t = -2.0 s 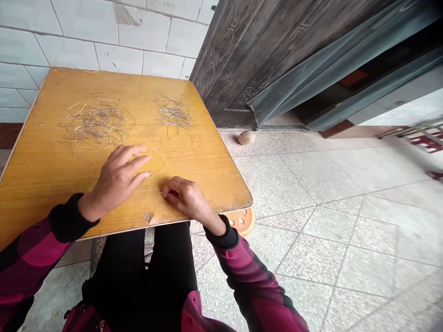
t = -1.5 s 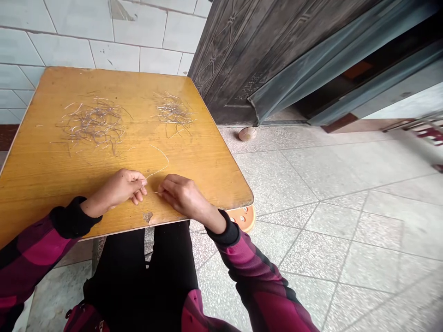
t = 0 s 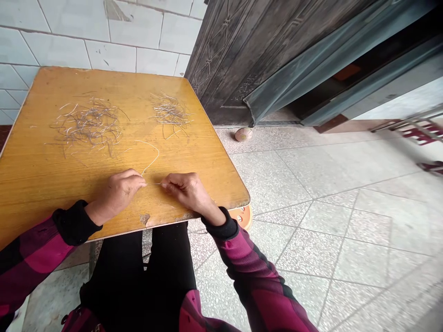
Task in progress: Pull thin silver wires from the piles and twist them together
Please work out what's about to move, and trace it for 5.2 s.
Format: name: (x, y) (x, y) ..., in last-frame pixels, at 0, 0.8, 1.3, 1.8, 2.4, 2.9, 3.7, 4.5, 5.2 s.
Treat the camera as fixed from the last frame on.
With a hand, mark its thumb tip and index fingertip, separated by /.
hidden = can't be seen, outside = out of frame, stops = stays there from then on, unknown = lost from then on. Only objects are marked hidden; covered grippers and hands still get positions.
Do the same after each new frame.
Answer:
thin bent silver wire: (149, 167) (155, 180) (155, 180) (154, 175) (156, 178) (164, 166) (148, 157) (150, 157) (155, 174)
left hand: (144, 182)/(145, 187) (148, 189)/(152, 195) (151, 192)/(151, 198) (151, 192)/(146, 198) (158, 191)/(153, 168) (150, 172)/(147, 186) (146, 168)/(139, 183) (151, 168)/(142, 184) (148, 180)/(141, 190)
right hand: (164, 183)/(163, 190) (156, 178)/(152, 180) (164, 168)/(160, 166) (155, 161)/(151, 160) (158, 163)/(157, 165) (166, 153)/(166, 156) (160, 163)/(157, 172) (162, 181)/(155, 180) (152, 160)/(157, 164)

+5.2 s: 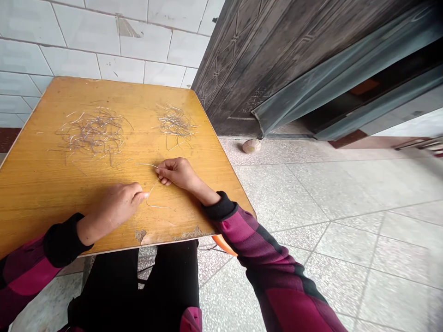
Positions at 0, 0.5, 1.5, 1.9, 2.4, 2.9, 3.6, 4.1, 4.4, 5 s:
left hand: (146, 192)/(139, 203) (155, 202)/(149, 177) (156, 202)/(150, 177) (156, 203)/(151, 178) (142, 184)/(140, 160) (152, 211)/(147, 180) (150, 208)/(151, 186) (123, 165)/(123, 156) (99, 149)/(100, 145) (108, 160)/(110, 160)
right hand: (152, 171)/(157, 176) (155, 172)/(158, 175) (155, 211)/(169, 203) (157, 209)/(173, 201) (170, 172)/(174, 175) (161, 187)/(155, 172) (162, 185)/(158, 171) (172, 185)/(173, 184) (172, 219)/(173, 217) (166, 208)/(166, 208)

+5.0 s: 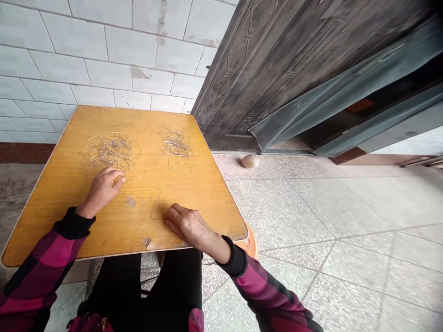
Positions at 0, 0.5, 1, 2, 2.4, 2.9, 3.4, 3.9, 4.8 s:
thin bent silver wire: (156, 203) (158, 203) (173, 167) (143, 179) (153, 174) (157, 171) (165, 171) (156, 192) (151, 206)
left hand: (123, 178)/(125, 178) (125, 180)/(126, 179) (114, 171)/(115, 171) (107, 164)/(111, 163) (112, 163)/(117, 167) (119, 172)/(121, 172) (127, 179)/(128, 180) (138, 187)/(137, 193) (146, 195)/(147, 199)
right hand: (169, 219)/(169, 220) (166, 220)/(165, 222) (180, 163)/(179, 166) (145, 179)/(147, 182) (154, 170)/(157, 171) (157, 174)/(159, 175) (171, 161)/(167, 164) (153, 187)/(150, 186) (155, 213)/(154, 214)

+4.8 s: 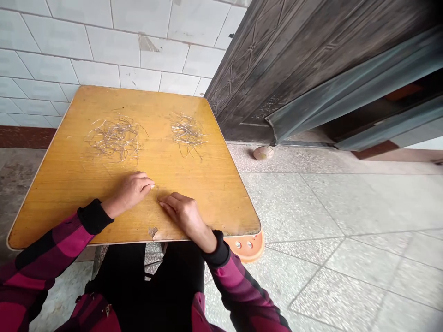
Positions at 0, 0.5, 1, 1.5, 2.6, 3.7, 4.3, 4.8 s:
left hand: (152, 183)/(153, 187) (152, 182)/(154, 187) (150, 181)/(154, 186) (148, 182)/(152, 187) (150, 177)/(153, 183) (152, 176)/(154, 182) (151, 179)/(153, 182) (157, 191)/(161, 194)
right hand: (162, 202)/(160, 204) (155, 197)/(162, 202) (166, 192)/(163, 195) (158, 198)/(161, 204) (163, 225)/(158, 206) (164, 215)/(161, 201) (173, 214)/(168, 199) (165, 203)/(165, 189)

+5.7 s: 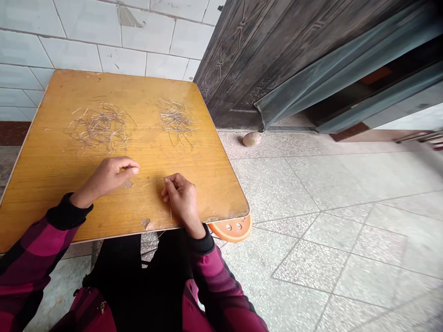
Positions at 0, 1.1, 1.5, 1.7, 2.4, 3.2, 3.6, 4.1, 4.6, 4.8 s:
thin bent silver wire: (167, 190) (152, 182) (146, 184) (144, 185) (143, 187) (150, 180) (143, 184) (133, 183) (134, 188) (139, 192)
left hand: (138, 171)/(139, 173) (141, 168)/(141, 174) (140, 170)/(139, 176) (140, 171)/(140, 176) (138, 171)/(137, 177) (137, 163)/(137, 170) (140, 168)/(138, 177) (133, 161)/(132, 169) (135, 163)/(132, 174) (140, 169)/(136, 179)
right hand: (166, 178)/(165, 186) (152, 198)/(151, 187) (144, 203)/(143, 196) (144, 201)/(143, 204) (132, 208)/(144, 207) (151, 190)/(150, 193) (147, 189)/(143, 195) (142, 192)/(135, 186) (136, 209)/(128, 206) (140, 211)/(140, 209)

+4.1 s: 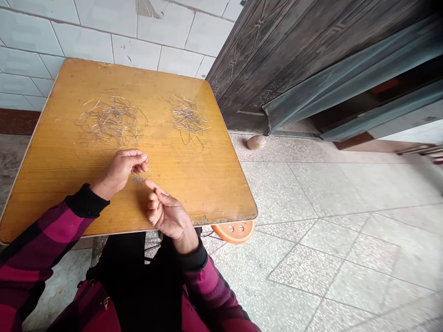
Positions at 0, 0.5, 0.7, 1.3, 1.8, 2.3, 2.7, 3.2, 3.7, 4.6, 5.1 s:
thin bent silver wire: (145, 179) (147, 185) (150, 189) (145, 191) (145, 186) (152, 183) (150, 183) (151, 183) (156, 182) (150, 182) (152, 183)
left hand: (147, 156)/(146, 165) (148, 159)/(145, 170) (152, 165)/(149, 175) (151, 171)/(149, 178) (156, 171)/(154, 178) (141, 181)/(148, 178) (139, 197)/(146, 194) (135, 196)/(151, 194) (136, 195)/(150, 192) (144, 162)/(145, 170) (144, 166)/(143, 172)
right hand: (153, 189)/(146, 183) (148, 206)/(139, 203) (152, 208)/(151, 206) (148, 208)/(144, 208) (142, 201)/(136, 200) (160, 197)/(158, 193) (157, 203)/(155, 202) (158, 201)/(162, 194) (169, 186)/(169, 182) (155, 170)/(158, 172) (155, 172)/(152, 171)

